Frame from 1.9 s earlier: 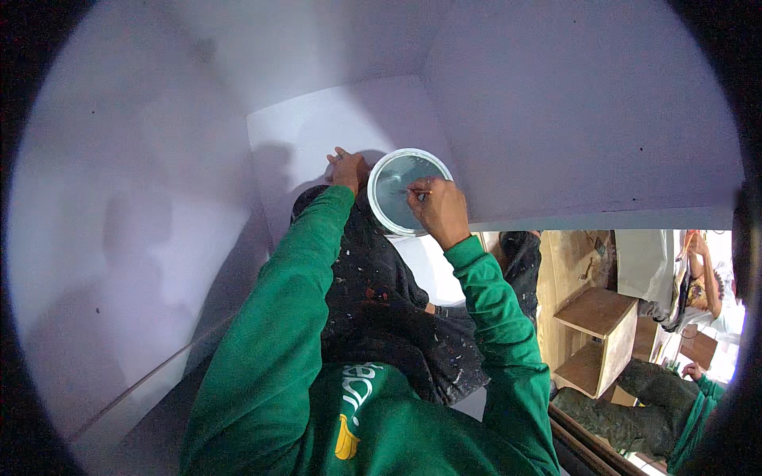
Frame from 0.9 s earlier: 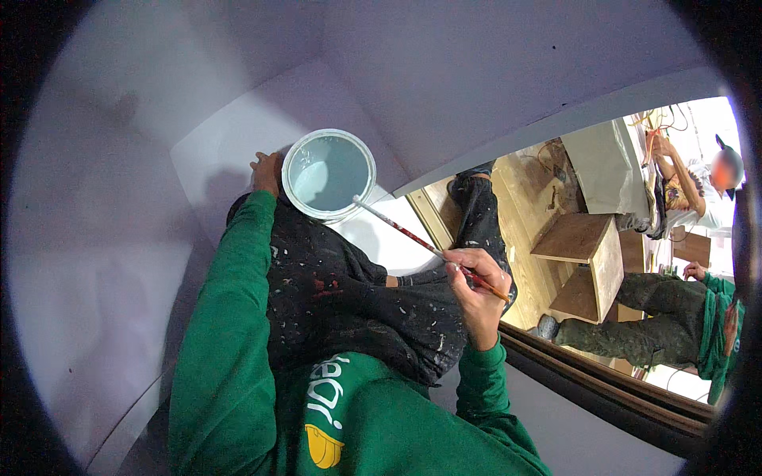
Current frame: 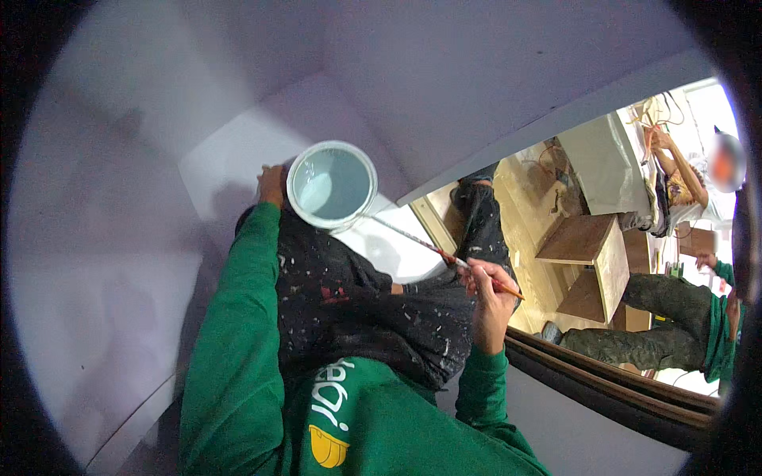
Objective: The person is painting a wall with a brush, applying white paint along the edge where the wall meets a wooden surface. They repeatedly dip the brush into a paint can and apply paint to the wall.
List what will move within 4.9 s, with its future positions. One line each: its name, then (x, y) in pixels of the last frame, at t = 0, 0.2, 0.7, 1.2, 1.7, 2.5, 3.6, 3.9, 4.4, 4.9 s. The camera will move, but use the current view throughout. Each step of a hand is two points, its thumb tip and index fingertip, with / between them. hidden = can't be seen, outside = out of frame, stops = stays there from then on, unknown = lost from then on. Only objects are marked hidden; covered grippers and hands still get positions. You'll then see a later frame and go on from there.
thin red and white paintbrush: (438, 251) (469, 276) (543, 284) (542, 280) (545, 279) (542, 282) (443, 243) (453, 241) (442, 231) (440, 226)
left hand: (288, 175)/(285, 170) (260, 138)/(263, 141) (523, 87)/(465, 34) (590, 106)/(524, 39) (500, 160)/(467, 90) (404, 208)/(412, 146) (362, 252)/(352, 240) stops
right hand: (477, 267)/(470, 262) (526, 288)/(514, 286) (557, 315)/(553, 307) (558, 309)/(553, 302) (560, 308)/(555, 300) (555, 309)/(551, 302) (448, 254)/(445, 245) (455, 252)/(451, 241) (445, 238)/(442, 228) (443, 236)/(441, 224)

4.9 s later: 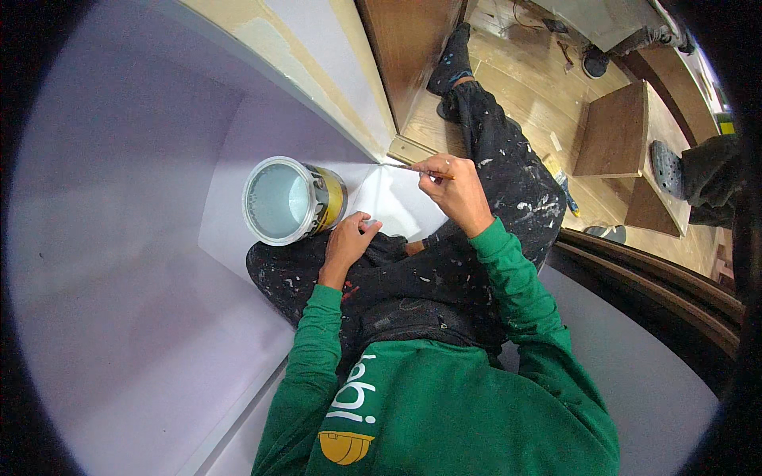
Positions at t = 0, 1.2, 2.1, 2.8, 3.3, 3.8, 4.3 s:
thin red and white paintbrush: (417, 169) (475, 183) (511, 172) (522, 169) (505, 169) (309, 211) (306, 185)
left hand: (379, 225)/(367, 218) (400, 208)/(370, 183) (386, 187)/(369, 185) (385, 233)/(368, 220) (288, 267)/(251, 277) (218, 202)/(237, 189) (274, 154)/(300, 153)
right hand: (425, 178)/(418, 166) (498, 200)/(491, 188) (543, 200)/(540, 188) (564, 207)/(557, 191) (579, 197)/(562, 194) (354, 220)/(339, 208) (305, 191)/(303, 185)

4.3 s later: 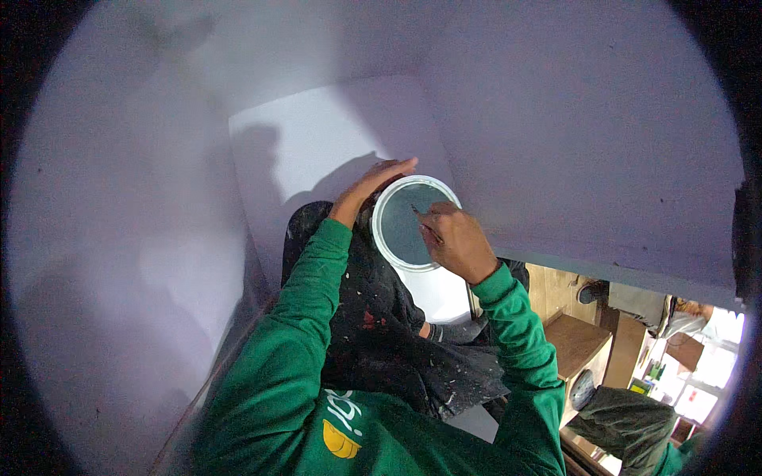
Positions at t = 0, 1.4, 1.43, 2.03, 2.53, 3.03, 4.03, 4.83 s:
thin red and white paintbrush: (429, 225) (425, 259) (430, 259) (418, 246) (438, 254) (467, 280) (493, 319) (497, 327)
left hand: (412, 161)/(410, 174) (425, 184)/(417, 189) (425, 184)/(417, 188) (422, 178)/(411, 179) (424, 182)/(418, 183) (406, 183)/(420, 173) (411, 183)/(410, 171) (404, 172)/(403, 173)
right hand: (425, 229)/(423, 220) (429, 263)/(422, 256) (432, 258)/(426, 252) (425, 252)/(421, 241) (436, 261)/(436, 255) (490, 308)/(484, 289) (524, 362)/(517, 344) (518, 348)/(510, 340)

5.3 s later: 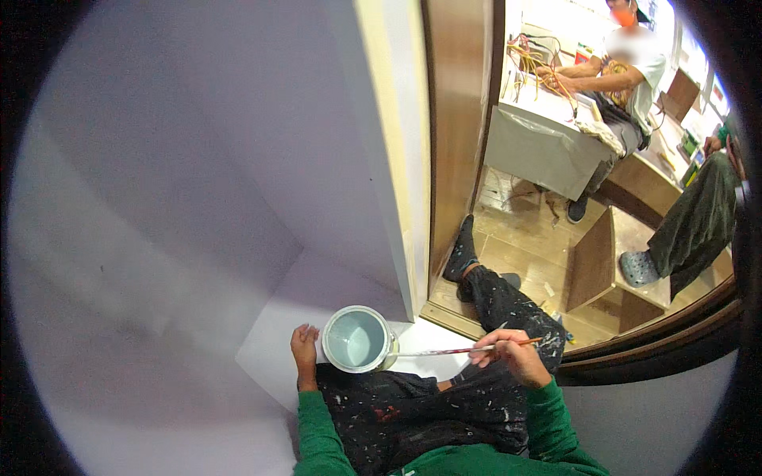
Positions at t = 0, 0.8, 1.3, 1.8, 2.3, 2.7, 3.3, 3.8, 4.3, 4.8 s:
thin red and white paintbrush: (464, 350) (493, 228) (476, 154) (496, 201) (528, 234) (525, 232) (528, 230) stops
left hand: (312, 329)/(308, 326) (304, 367)/(295, 370) (304, 368)/(294, 370) (280, 364)/(273, 362) (280, 132)/(237, 81) (333, 49)/(280, 2) (329, 51)/(287, 7) (355, 125)/(311, 66) (356, 157)/(318, 100) (352, 150)/(311, 94)
right hand: (495, 343)/(480, 345) (539, 233)/(524, 220) (521, 153)/(500, 143) (541, 198)/(525, 193) (554, 235)/(543, 231) (553, 235)/(542, 232) (555, 233)/(545, 231) (555, 234)/(544, 230) (559, 234)/(548, 234) (563, 234)/(551, 234)

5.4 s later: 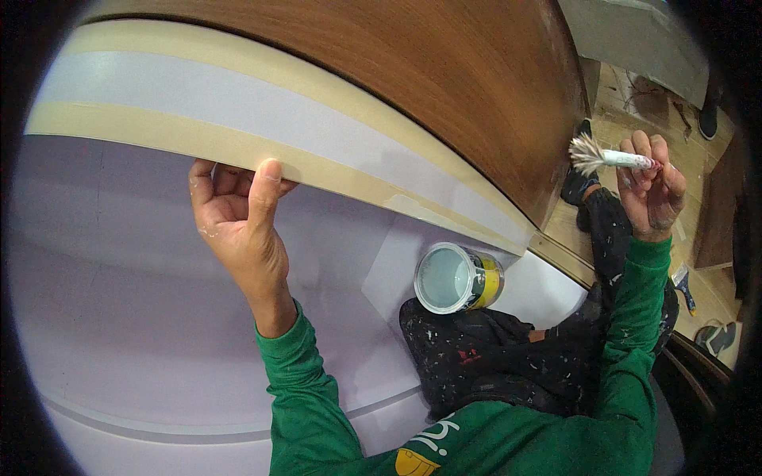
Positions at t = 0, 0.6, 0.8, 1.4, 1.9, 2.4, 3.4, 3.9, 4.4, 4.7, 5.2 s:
thin red and white paintbrush: (625, 159) (516, 143) (483, 115) (448, 77) (459, 94) (477, 117) (519, 146) (472, 83) (455, 78) (460, 83) (466, 88)
left hand: (260, 161)/(225, 137) (384, 308)/(364, 307) (415, 323)/(396, 324) stops
right hand: (671, 172)/(656, 160) (578, 141)/(550, 123) (546, 98)/(514, 89) (504, 46)/(471, 46) (507, 65)/(483, 66) (521, 94)/(496, 91) (542, 134)/(523, 130) (535, 64)/(499, 56) (506, 55)/(475, 53) stops

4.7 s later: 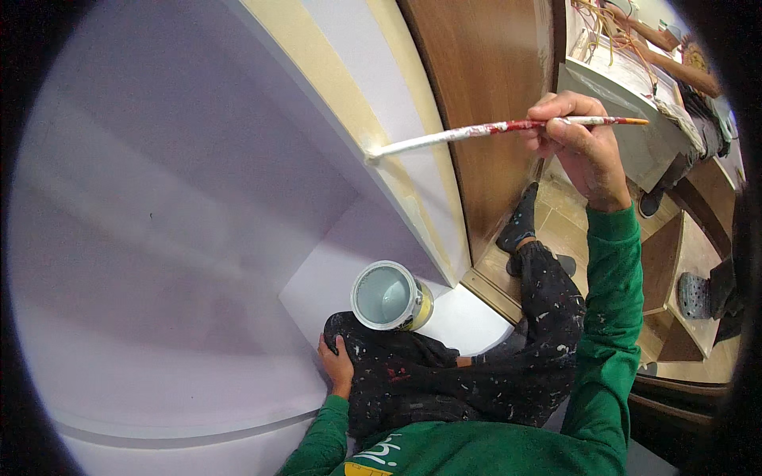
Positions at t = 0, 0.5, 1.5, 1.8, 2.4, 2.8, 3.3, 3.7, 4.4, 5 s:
thin red and white paintbrush: (507, 126) (510, 132) (514, 197) (511, 190) (510, 210) (516, 208) (509, 286) (451, 307) (413, 303) (407, 291)
left hand: (339, 338)/(321, 335) (340, 337)/(322, 335) (338, 338)/(320, 335) (338, 338)/(321, 335) (337, 339)/(320, 336) (337, 338)/(319, 336) (331, 314)/(321, 311) (357, 300)/(350, 299) stops
right hand: (558, 124)/(531, 111) (557, 127)/(530, 113) (534, 195)/(520, 188) (538, 191)/(525, 184) (530, 212)/(518, 207) (532, 212)/(521, 207) (531, 287)/(520, 281) (454, 313)/(450, 305) (412, 306)/(406, 298) (404, 298)/(402, 292)

